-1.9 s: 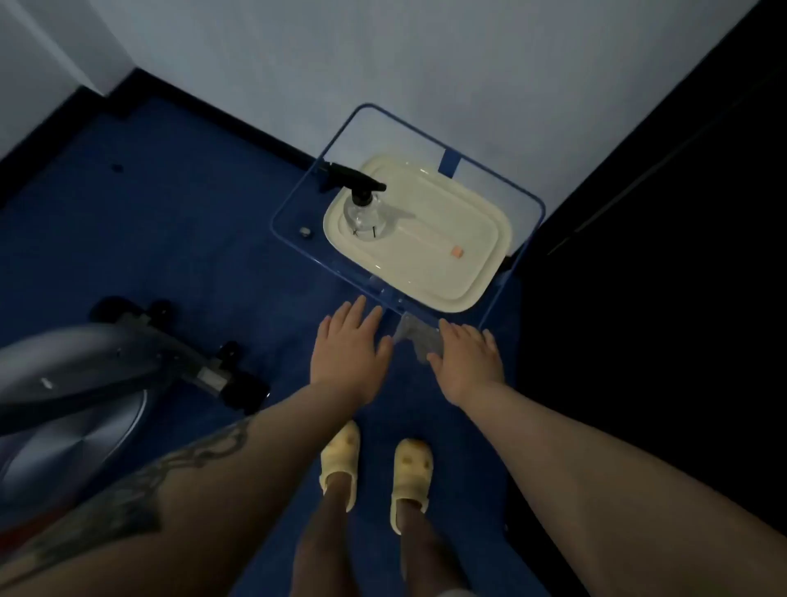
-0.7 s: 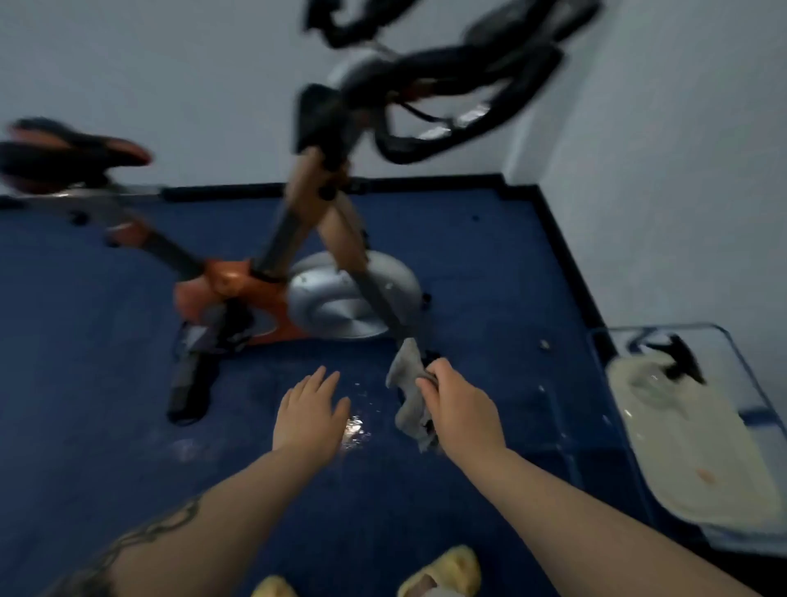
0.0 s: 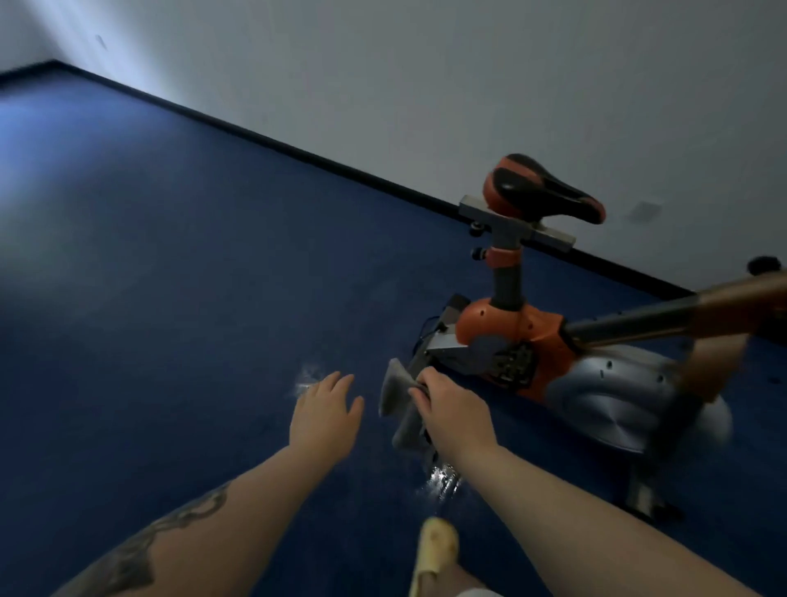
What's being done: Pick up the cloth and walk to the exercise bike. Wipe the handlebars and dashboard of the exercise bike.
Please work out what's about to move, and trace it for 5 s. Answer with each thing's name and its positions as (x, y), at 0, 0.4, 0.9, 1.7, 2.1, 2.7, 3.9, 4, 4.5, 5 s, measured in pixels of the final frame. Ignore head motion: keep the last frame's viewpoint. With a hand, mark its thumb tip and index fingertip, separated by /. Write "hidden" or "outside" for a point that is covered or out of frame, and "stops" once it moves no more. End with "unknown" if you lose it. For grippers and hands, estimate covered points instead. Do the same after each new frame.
gray cleaning cloth: (402, 404) (350, 293) (327, 202) (451, 139) (509, 121) (597, 124) outside outside outside outside
left hand: (359, 394)/(349, 371) (314, 286)/(309, 272) (285, 199)/(285, 193) (429, 124)/(433, 125) (493, 111)/(499, 115) (607, 118)/(619, 125) outside outside outside outside
right hand: (412, 386)/(425, 398) (352, 278)/(360, 287) (335, 186)/(337, 193) (464, 129)/(464, 135) (523, 114)/(520, 120) (616, 122)/(607, 126) outside outside outside outside

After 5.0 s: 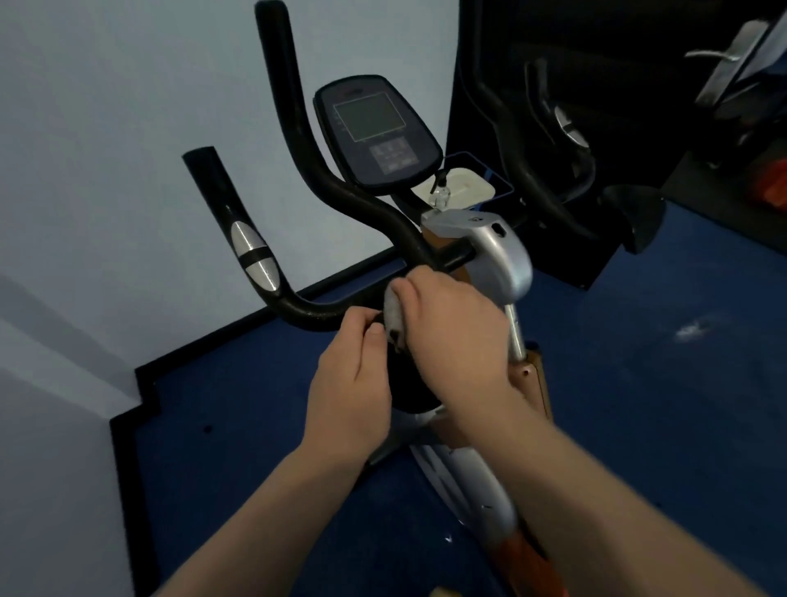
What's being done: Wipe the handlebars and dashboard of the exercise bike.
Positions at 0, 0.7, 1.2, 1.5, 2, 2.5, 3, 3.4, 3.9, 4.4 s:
gray cleaning cloth: (396, 318) (447, 354) (437, 348) (426, 307) (353, 347) (406, 298) (469, 336) (397, 225) (456, 284) (432, 252)
left hand: (377, 322)/(401, 335) (380, 324)/(400, 338) (371, 322)/(406, 321) (359, 344)/(383, 313) (351, 354)/(390, 342) (378, 296)/(400, 314) (385, 307)/(405, 302) (386, 257)/(395, 243) (379, 272)/(395, 255) (381, 263)/(389, 240)
right hand: (407, 284)/(413, 289) (456, 347)/(460, 331) (442, 331)/(427, 295) (433, 294)/(423, 279) (360, 358)/(346, 342) (411, 295)/(401, 292) (479, 321)/(468, 345) (399, 253)/(386, 227) (440, 309)/(437, 275) (430, 258)/(423, 232)

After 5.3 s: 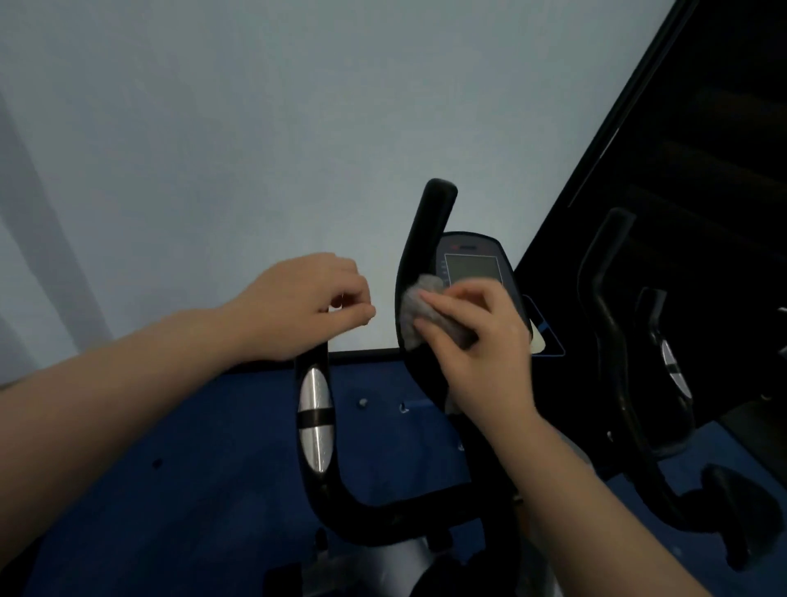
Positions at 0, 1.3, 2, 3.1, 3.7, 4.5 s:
gray cleaning cloth: (425, 313) (445, 230) (435, 337) (448, 380) (494, 480) (404, 306)
left hand: (378, 306)/(364, 317) (372, 278)/(362, 310) (372, 298)/(352, 320) (382, 321)/(357, 337) (382, 329)/(356, 338) (375, 314)/(349, 331)
right hand: (419, 322)/(422, 296) (453, 203)/(435, 205) (428, 298)/(434, 315) (435, 355)/(428, 354) (471, 471)/(491, 416) (382, 335)/(387, 306)

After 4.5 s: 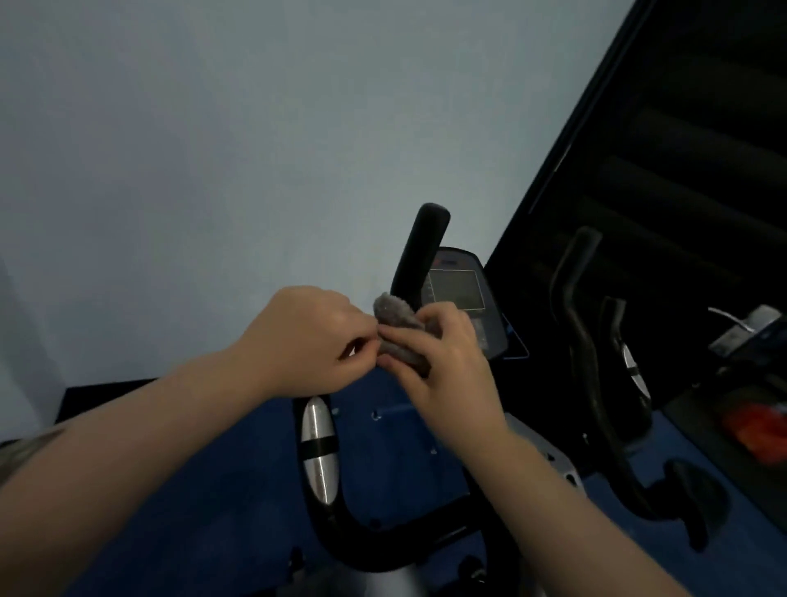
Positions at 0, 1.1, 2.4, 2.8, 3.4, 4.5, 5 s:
gray cleaning cloth: (401, 327) (400, 321) (525, 483) (520, 480) (443, 483) (427, 493) (388, 504)
left hand: (376, 338)/(349, 356) (376, 340)/(350, 360) (491, 471)/(505, 460) (494, 482)/(509, 459) (366, 426)/(353, 425) (345, 430)/(326, 419) (329, 389)/(328, 393)
right hand: (381, 358)/(383, 328) (387, 338)/(380, 323) (512, 474)/(510, 459) (511, 473)/(506, 461) (431, 480)/(435, 459) (422, 467)/(430, 480) (389, 510)/(410, 500)

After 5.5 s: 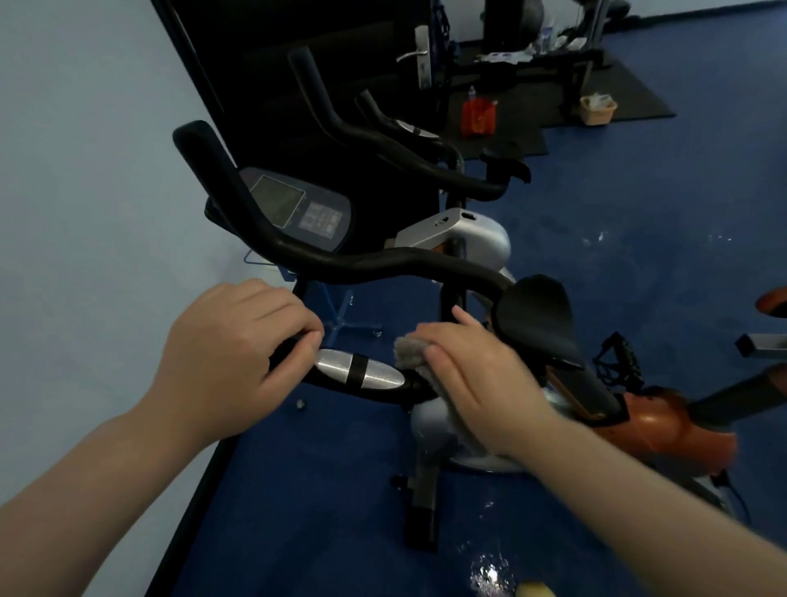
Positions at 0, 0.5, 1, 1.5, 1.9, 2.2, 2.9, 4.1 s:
gray cleaning cloth: (424, 364) (338, 382) (248, 374) (245, 345) (384, 392) (390, 395) (323, 364) (445, 413)
left hand: (314, 324)/(311, 338) (228, 302)/(263, 274) (190, 341)/(214, 281) (206, 363)/(215, 284) (342, 331)/(340, 346) (336, 324)/(319, 355) (252, 292)/(269, 295) (354, 460)/(318, 407)
right hand: (433, 341)/(406, 339) (318, 338)/(300, 303) (252, 294)/(254, 318) (232, 324)/(243, 296) (398, 360)/(396, 356) (405, 354)/(403, 369) (329, 333)/(349, 372) (456, 436)/(439, 400)

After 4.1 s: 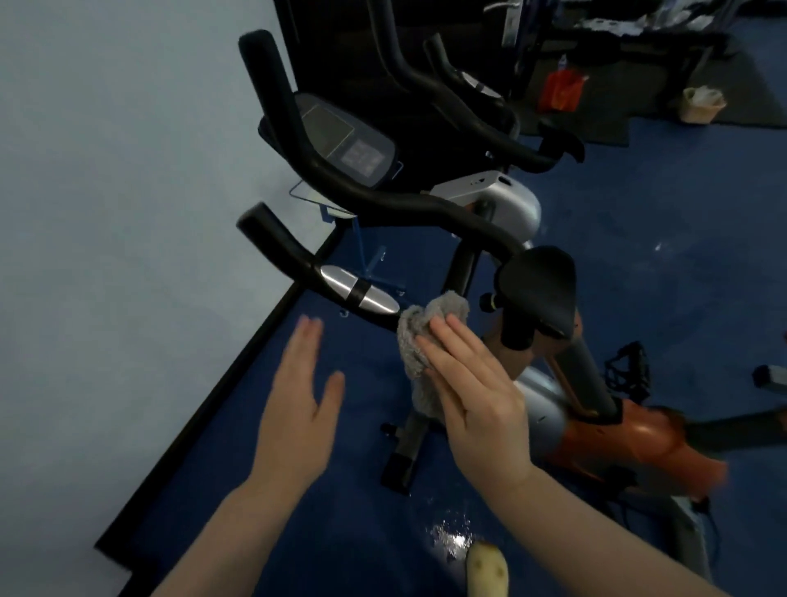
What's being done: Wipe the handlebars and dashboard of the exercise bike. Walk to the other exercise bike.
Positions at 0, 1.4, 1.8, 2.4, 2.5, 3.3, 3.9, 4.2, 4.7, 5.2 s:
gray cleaning cloth: (428, 345) outside outside outside outside outside outside (749, 165) (631, 158) (585, 167)
left hand: (341, 367)/(320, 315) outside outside outside outside outside outside (732, 200)/(715, 205) (639, 187)/(624, 195) (589, 212)/(583, 214)
right hand: (433, 366)/(426, 333) outside outside outside outside outside outside (743, 151)/(741, 162) (618, 145)/(620, 154) (560, 150)/(570, 156)

